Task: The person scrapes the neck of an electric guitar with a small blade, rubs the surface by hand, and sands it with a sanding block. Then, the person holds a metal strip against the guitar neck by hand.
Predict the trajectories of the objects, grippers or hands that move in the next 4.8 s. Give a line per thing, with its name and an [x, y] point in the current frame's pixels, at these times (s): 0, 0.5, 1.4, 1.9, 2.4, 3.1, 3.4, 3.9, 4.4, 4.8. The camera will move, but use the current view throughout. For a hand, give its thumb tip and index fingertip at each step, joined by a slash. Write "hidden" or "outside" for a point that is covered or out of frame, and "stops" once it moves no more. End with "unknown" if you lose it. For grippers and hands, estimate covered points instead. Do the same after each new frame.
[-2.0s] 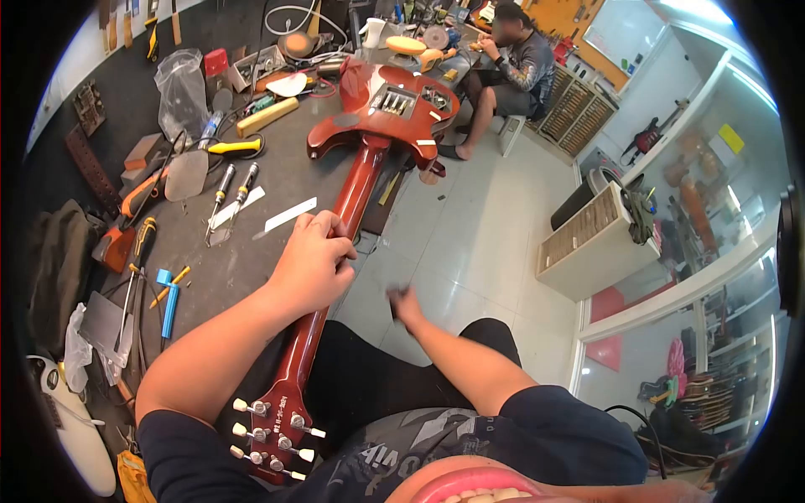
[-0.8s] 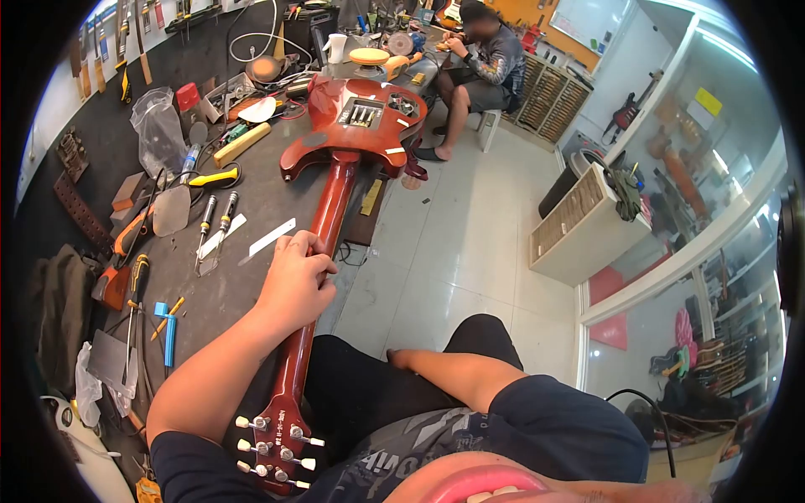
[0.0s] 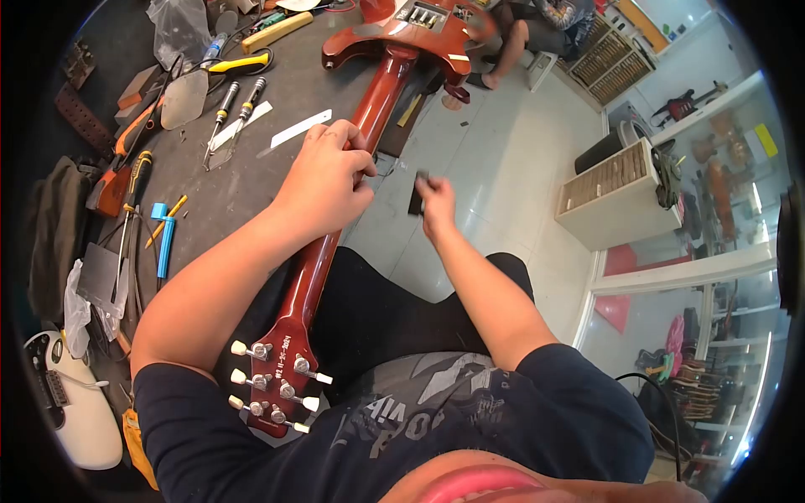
sanding block with dark sandpaper: [418, 194] [405, 160] [411, 247] [414, 281] [431, 278] [480, 264] [504, 257] [544, 245] [568, 238] [595, 222]
right hand: [416, 180]/[422, 181] [407, 144]/[415, 147] [408, 303]/[408, 299] [407, 289]/[416, 279] [427, 286]/[437, 275] [438, 297]/[444, 292] [437, 271]/[450, 276] [565, 230]/[553, 230] [599, 227]/[573, 217] [628, 212]/[602, 196]

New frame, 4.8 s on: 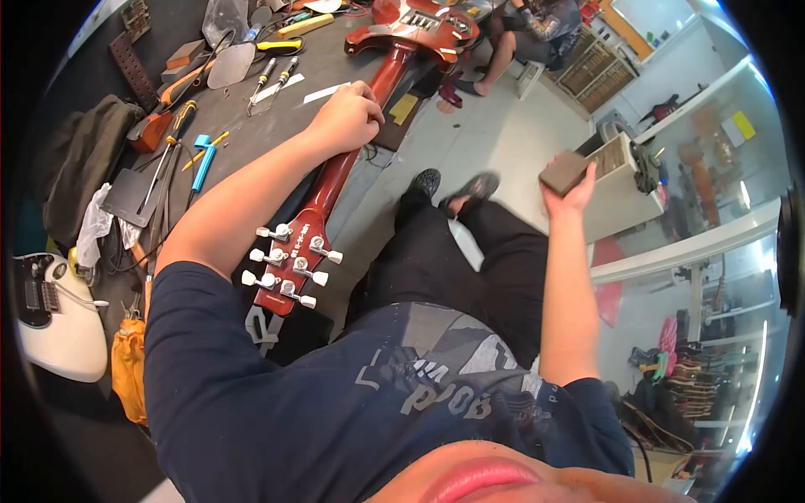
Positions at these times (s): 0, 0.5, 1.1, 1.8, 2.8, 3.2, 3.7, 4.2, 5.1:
sanding block with dark sandpaper: [563, 172] [443, 154] [396, 130] [385, 120] [384, 128] [383, 128] [383, 123] [380, 119] [461, 89]
left hand: [369, 127]/[377, 122] [373, 126]/[379, 119] [352, 106]/[370, 100] [350, 107]/[370, 101] [349, 108]/[367, 103] [350, 109]/[368, 103] [351, 110]/[369, 104] [351, 106]/[368, 99] [372, 120]/[374, 99]
right hand: [591, 162]/[566, 150] [459, 131]/[450, 140] [382, 144]/[403, 119] [379, 142]/[387, 107] [384, 148]/[385, 115] [387, 147]/[383, 116] [388, 142]/[381, 108] [395, 135]/[374, 102] [450, 106]/[462, 74]

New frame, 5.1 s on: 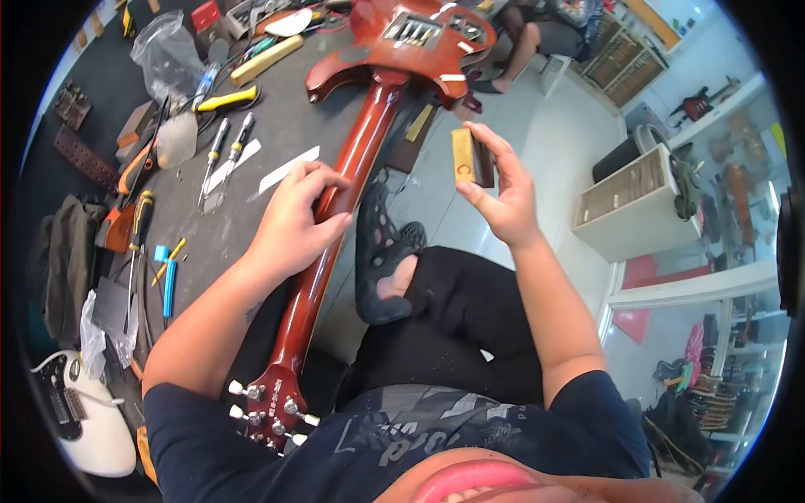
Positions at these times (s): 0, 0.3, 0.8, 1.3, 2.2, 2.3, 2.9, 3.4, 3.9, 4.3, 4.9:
sanding block with dark sandpaper: [470, 157] [456, 185] [431, 210] [429, 215] [427, 216] [426, 215] [433, 199] [259, 184] [228, 166] [206, 152] [206, 152]
thin metal blade strip: [287, 170] [287, 170] [287, 170] [287, 170] [287, 170] [286, 169] [273, 159] [196, 91] [249, 126] [281, 143] [288, 165]
left hand: [343, 220]/[343, 186] [348, 210]/[341, 179] [338, 214]/[335, 182] [339, 209]/[336, 178] [277, 175]/[271, 174] [277, 174]/[271, 172] [269, 163]/[273, 153] [200, 111]/[203, 108] [247, 128]/[254, 122] [272, 149]/[275, 142] [282, 169]/[280, 157]
right hand: [454, 188]/[471, 131] [443, 198]/[457, 171] [418, 230]/[425, 202] [420, 234]/[426, 205] [420, 234]/[423, 208] [417, 236]/[421, 208] [422, 218]/[430, 193] [271, 227]/[249, 167] [364, 203]/[369, 163] [351, 247]/[341, 196] [374, 217]/[368, 182]

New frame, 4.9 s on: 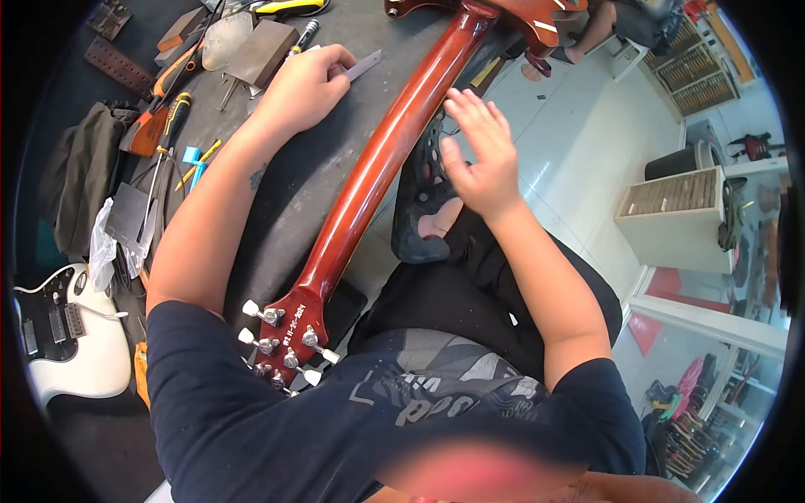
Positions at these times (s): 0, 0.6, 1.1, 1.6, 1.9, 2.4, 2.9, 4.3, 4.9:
thin metal blade strip: [360, 67] [357, 72] [360, 62] [356, 61] [358, 60] [357, 63] [358, 61] [374, 69] [438, 119]
left hand: [347, 76]/[346, 65] [350, 82]/[346, 75] [353, 75]/[352, 68] [345, 74]/[349, 65] [346, 73]/[349, 65] [339, 73]/[346, 63] [338, 75]/[347, 65] [359, 75]/[373, 62] [393, 115]/[420, 105]
right hand: [443, 144]/[445, 105] [437, 158]/[436, 145] [441, 155]/[441, 147] [440, 156]/[440, 149] [440, 157]/[441, 149] [440, 156]/[442, 148] [439, 157]/[441, 148] [451, 146]/[450, 140] [449, 146]/[449, 132]

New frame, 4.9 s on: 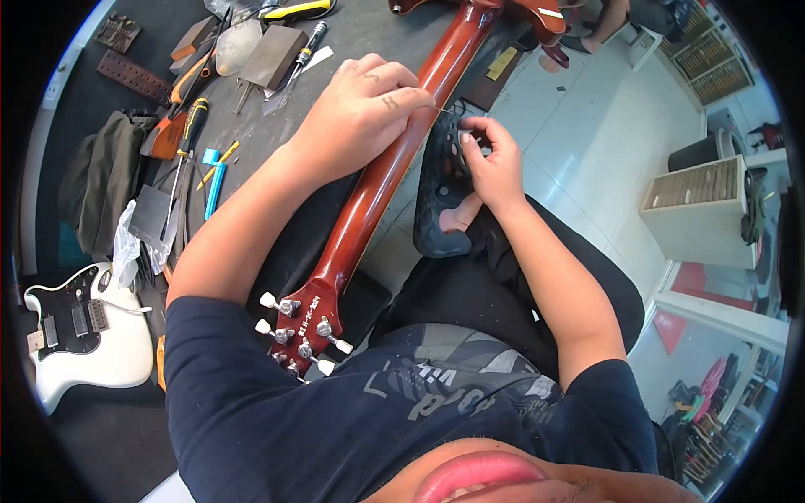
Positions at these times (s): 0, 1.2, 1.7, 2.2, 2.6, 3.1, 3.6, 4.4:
thin metal blade strip: [436, 108] [425, 118] [425, 120] [428, 111] [425, 113] [419, 134] [373, 66] [380, 70]
left hand: [401, 109]/[426, 98] [390, 113]/[420, 105] [388, 115]/[421, 108] [393, 110]/[420, 104] [392, 114]/[418, 106] [389, 129]/[418, 123] [350, 72]/[365, 59] [359, 76]/[374, 64]
right hand: [462, 138]/[462, 125] [435, 128]/[439, 119] [437, 132]/[440, 122] [439, 125]/[443, 115] [438, 127]/[441, 115] [434, 146]/[436, 134] [382, 251]/[374, 182] [406, 217]/[406, 154]

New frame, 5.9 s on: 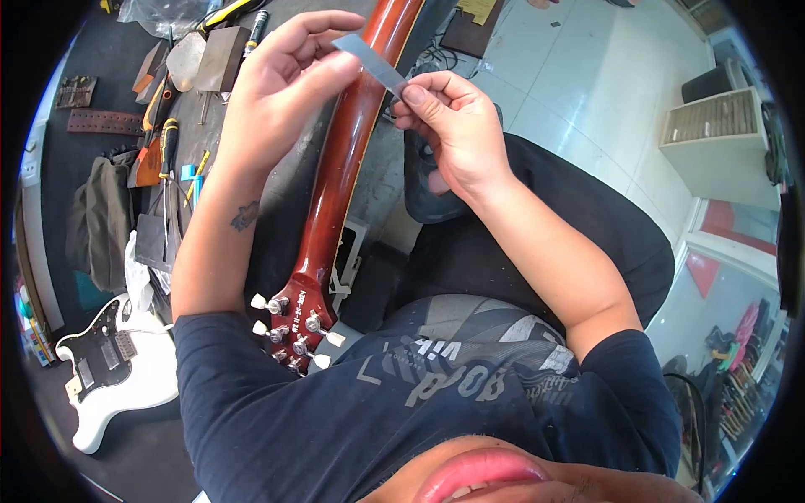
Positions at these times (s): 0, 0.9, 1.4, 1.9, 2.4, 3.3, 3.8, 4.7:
thin metal blade strip: [371, 63] [350, 112] [342, 112] stops
left hand: [346, 62]/[362, 28] [364, 111]/[346, 72] [358, 104]/[334, 72] [360, 99]/[336, 67] [360, 97]/[337, 66] [359, 96]/[339, 67] [360, 94]/[339, 63] [355, 93]/[333, 62]
right hand: [410, 88]/[401, 83] [387, 126]/[378, 138] [384, 116]/[369, 122] [387, 111]/[369, 120] [386, 112]/[370, 122] [388, 108]/[372, 119] stops

